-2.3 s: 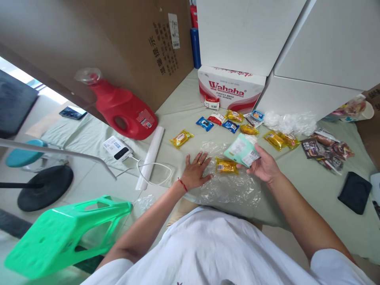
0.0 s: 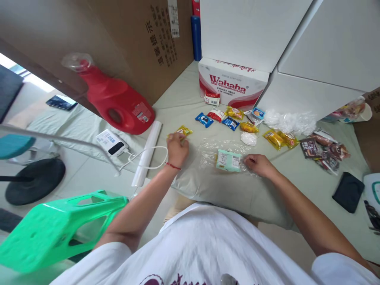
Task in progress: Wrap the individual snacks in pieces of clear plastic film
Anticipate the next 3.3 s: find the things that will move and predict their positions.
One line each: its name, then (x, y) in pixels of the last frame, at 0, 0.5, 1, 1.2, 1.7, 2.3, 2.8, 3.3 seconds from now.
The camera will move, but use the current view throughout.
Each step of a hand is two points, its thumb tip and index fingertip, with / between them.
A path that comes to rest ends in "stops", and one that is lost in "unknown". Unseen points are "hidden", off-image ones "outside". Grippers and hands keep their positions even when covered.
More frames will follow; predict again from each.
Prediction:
mint green snack packet: (229, 161) (231, 160) (232, 162) (233, 168) (224, 166) (223, 165) (225, 162) (232, 167)
clear plastic film sheet: (229, 160) (231, 159) (232, 158) (230, 163) (225, 165) (225, 164) (227, 162) (238, 170)
left hand: (186, 142)/(187, 139) (227, 163)/(232, 160) (226, 165)/(229, 162) (225, 167)/(228, 163) (212, 166)/(219, 163) (210, 158)/(207, 160) (224, 160)/(220, 154) (230, 166)/(223, 162)
right hand: (244, 160)/(246, 166) (245, 152)/(249, 159) (229, 143)/(227, 145) (232, 155)/(225, 157) (228, 171)/(216, 167) (230, 169)/(218, 169) (231, 178)/(222, 171) (248, 165)/(249, 155)

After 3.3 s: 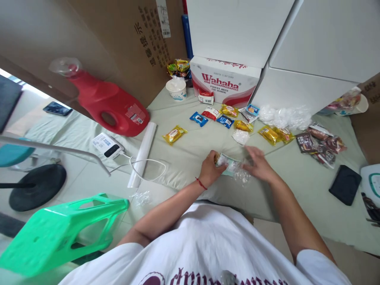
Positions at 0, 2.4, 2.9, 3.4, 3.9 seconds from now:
mint green snack packet: (228, 165) (306, 157) (306, 157) (306, 157) hidden
clear plastic film sheet: (234, 168) (310, 157) (310, 157) (310, 157) hidden
white paper cup: (176, 90) (193, 89) (218, 150) (218, 150) (227, 152)
wad of crumpled plastic film: (176, 83) (194, 87) (217, 153) (246, 135) (271, 113)
left hand: (225, 165)/(218, 160) (191, 116)/(192, 119) (208, 164)/(217, 161) (210, 163)/(217, 159) (216, 170)/(219, 172)
right hand: (243, 163)/(244, 153) (278, 161)/(279, 150) (222, 158)/(215, 153) (249, 144)/(252, 139) (274, 107)/(282, 108)

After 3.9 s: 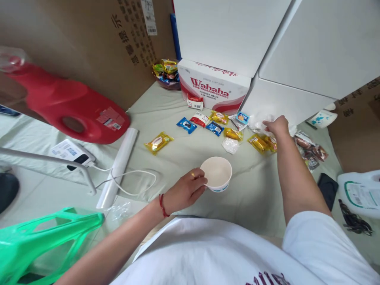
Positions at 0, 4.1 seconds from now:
pink plastic bowl: (169, 82) (255, 201)
left hand: (205, 185)/(208, 187) (231, 208)/(231, 209)
right hand: (264, 117)/(271, 118) (289, 157)/(295, 159)

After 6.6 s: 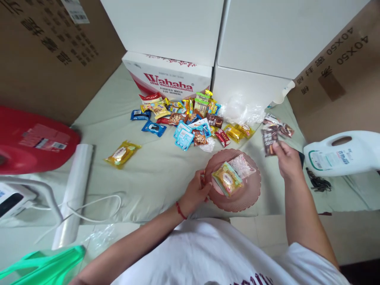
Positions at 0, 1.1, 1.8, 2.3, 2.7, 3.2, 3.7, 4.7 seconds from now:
pink plastic bowl: (233, 180) (235, 178) (234, 179) (235, 180) (231, 179) (233, 178) (234, 180) (276, 138)
film-wrapped brown snack packet: (270, 142) (234, 166) (234, 166) (234, 166) (234, 166) (234, 166) (234, 166) hidden
film-wrapped reddish-brown snack packet: (286, 131) (282, 146) (235, 191) (217, 178) (218, 182) (218, 182) (218, 182) (264, 134)
film-wrapped brown and white snack packet: (273, 122) (273, 122) (273, 122) (273, 122) (273, 122) (268, 121) hidden (279, 127)
left hand: (215, 182)/(209, 175) (216, 181)/(212, 178) (223, 188)/(229, 175) (222, 191)/(224, 191) (211, 185)/(202, 176) (220, 186)/(213, 178) (224, 188)/(215, 176) (237, 178)/(232, 178)
right hand: (268, 148)/(262, 145) (271, 159)/(279, 143) (241, 198)/(235, 182) (219, 190)/(212, 173) (238, 178)/(231, 157) (264, 129)/(273, 117) unknown

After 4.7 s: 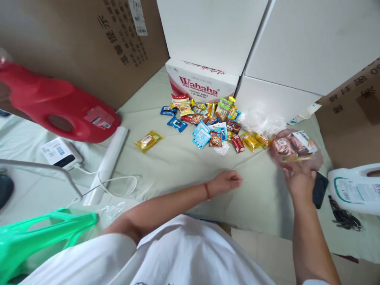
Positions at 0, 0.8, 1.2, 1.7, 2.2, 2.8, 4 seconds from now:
clear plastic film piece: hidden (225, 156) (224, 162) (206, 184) (211, 177) (230, 168) (210, 183)
left hand: (247, 186)/(241, 184) (189, 199)/(188, 199) (197, 188)/(195, 188) (199, 180)/(198, 186) (188, 171)/(188, 180) (222, 179)/(220, 174) (204, 178)/(211, 179)
right hand: (287, 168)/(287, 165) (235, 172)/(235, 172) (227, 163)/(228, 166) (225, 179)/(227, 183) (226, 177)/(229, 176) (235, 176)/(240, 177) (218, 186)/(219, 192)

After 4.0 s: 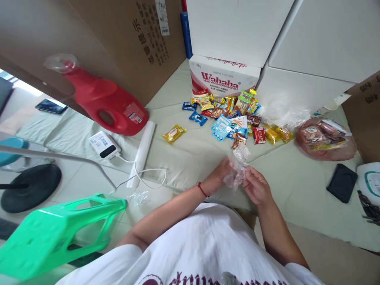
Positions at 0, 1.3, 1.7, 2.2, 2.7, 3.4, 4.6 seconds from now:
clear plastic film piece: (237, 169) (243, 173) (230, 171) (226, 169) (242, 165) (243, 168) (233, 170)
left hand: (233, 163)/(236, 167) (213, 167)/(206, 168) (211, 168)/(201, 167) (216, 162)/(206, 154) (229, 160)/(225, 172) (227, 173)/(226, 175) (213, 157)/(212, 167)
right hand: (246, 171)/(245, 178) (270, 170)/(269, 176) (240, 171)/(241, 169) (236, 175)/(238, 167) (252, 173)/(252, 165) (269, 156)/(246, 162) (244, 185)/(254, 163)

